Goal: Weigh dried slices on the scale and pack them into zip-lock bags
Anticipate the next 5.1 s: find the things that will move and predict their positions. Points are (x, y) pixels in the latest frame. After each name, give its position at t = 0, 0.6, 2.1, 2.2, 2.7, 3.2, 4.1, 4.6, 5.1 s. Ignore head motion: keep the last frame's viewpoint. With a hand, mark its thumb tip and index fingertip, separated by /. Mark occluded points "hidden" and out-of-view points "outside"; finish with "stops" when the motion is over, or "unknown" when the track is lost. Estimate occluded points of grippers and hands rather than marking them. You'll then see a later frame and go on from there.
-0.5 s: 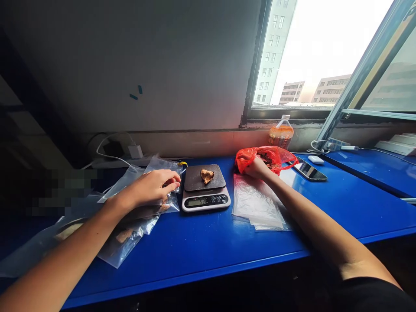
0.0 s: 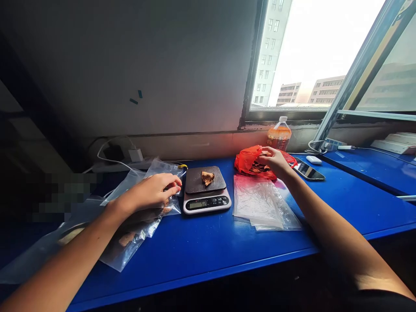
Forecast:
curled dried brown slice: hidden (247, 159) (218, 180) (218, 180) (214, 181) stops
clear zip-lock bag: (258, 203) (258, 203) (258, 203) (258, 203) (258, 203) (258, 203) (257, 218) (235, 263) (209, 267)
left hand: (180, 187)/(181, 187) (180, 190)/(182, 191) (175, 192)/(179, 187) (173, 193)/(177, 187) (173, 194)/(178, 188) (169, 191)/(173, 184) (192, 200)/(200, 194) (202, 210)/(206, 215) (196, 224)/(207, 221)

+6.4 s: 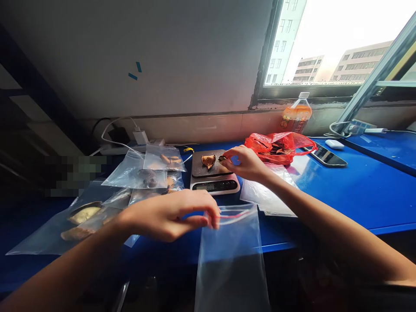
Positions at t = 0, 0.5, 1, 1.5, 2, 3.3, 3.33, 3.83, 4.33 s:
curled dried brown slice: (208, 161) (208, 161) (213, 158) (209, 206) (210, 201) (231, 227) (231, 228) (232, 233) (224, 225)
curled dried brown slice: (226, 162) (217, 219) (203, 244) (196, 239) (200, 217) (219, 252) (219, 252) (220, 259) (210, 253)
clear zip-lock bag: (231, 262) (217, 249) (216, 240) (210, 231) (211, 198) (232, 232) (232, 232) (234, 240) (224, 231)
left hand: (207, 222)/(215, 233) (200, 203)/(205, 210) (195, 195)/(200, 201) (197, 186)/(200, 189) (188, 163)/(189, 164) (210, 181)/(204, 180) (210, 181)/(205, 180) (203, 189)/(201, 198) (201, 184)/(197, 191)
right hand: (224, 163)/(222, 162) (219, 160)/(216, 159) (213, 159)/(215, 157) (214, 166)/(212, 172) (222, 161)/(220, 157) (215, 183)/(203, 176) (215, 183)/(203, 175) (212, 187)/(206, 181) (213, 180)/(211, 179)

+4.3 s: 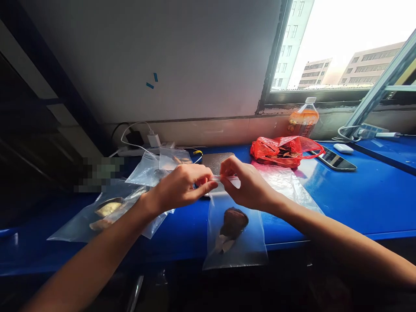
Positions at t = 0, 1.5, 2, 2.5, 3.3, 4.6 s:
clear zip-lock bag: (235, 225) (160, 162) (170, 160) stops
left hand: (213, 182)/(209, 189) (168, 150)/(167, 139) (178, 170)/(180, 160) (179, 173)/(184, 164) stops
right hand: (224, 178)/(222, 178) (292, 146)/(291, 148) (269, 139)/(266, 138) unknown

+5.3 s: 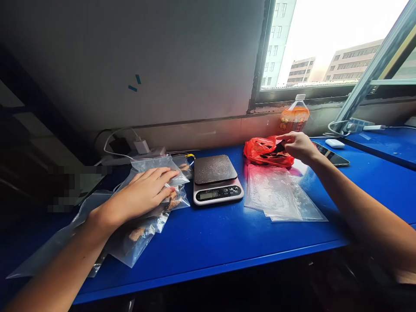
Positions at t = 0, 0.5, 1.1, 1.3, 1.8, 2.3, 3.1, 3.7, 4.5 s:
dried brown peel slice: (280, 147) (283, 141) (226, 163) (218, 169) (220, 165) stops
right hand: (285, 150)/(274, 139) (288, 142)/(283, 135) (240, 157)/(231, 159) (229, 167)/(217, 170) (268, 138)/(261, 136) (265, 160)/(266, 164) (273, 147)/(277, 153) (281, 133)/(281, 142) (271, 168)/(274, 171)

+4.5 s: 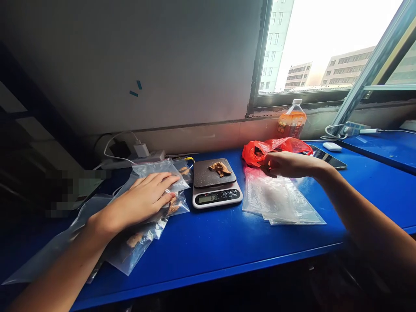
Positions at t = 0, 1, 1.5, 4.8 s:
narrow dried brown slice: (270, 172) (215, 176) stops

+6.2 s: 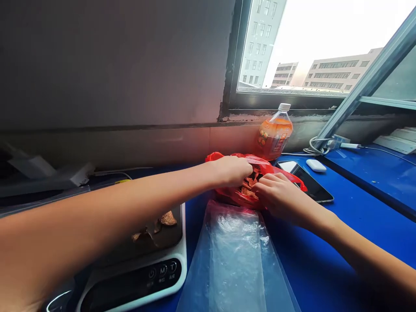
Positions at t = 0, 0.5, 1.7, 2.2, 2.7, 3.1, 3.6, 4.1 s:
small dried slice fragment: hidden hidden hidden hidden (127, 245) (125, 260) stops
red plastic bag of dried slices: (246, 181) (248, 184) (249, 188) (228, 250) stops
left hand: (240, 178)/(239, 183) (242, 181)/(245, 183) (246, 174)/(247, 174) (118, 251)/(133, 240) (125, 249)/(132, 243) (101, 271)/(112, 257) (25, 255)/(46, 249) (49, 256)/(70, 244)
right hand: (258, 194)/(254, 198) (259, 197)/(251, 194) (260, 202)/(253, 196) (238, 219)/(232, 202) (154, 288)/(143, 259) (172, 286)/(163, 255) (228, 222)/(231, 214) (229, 223)/(226, 208)

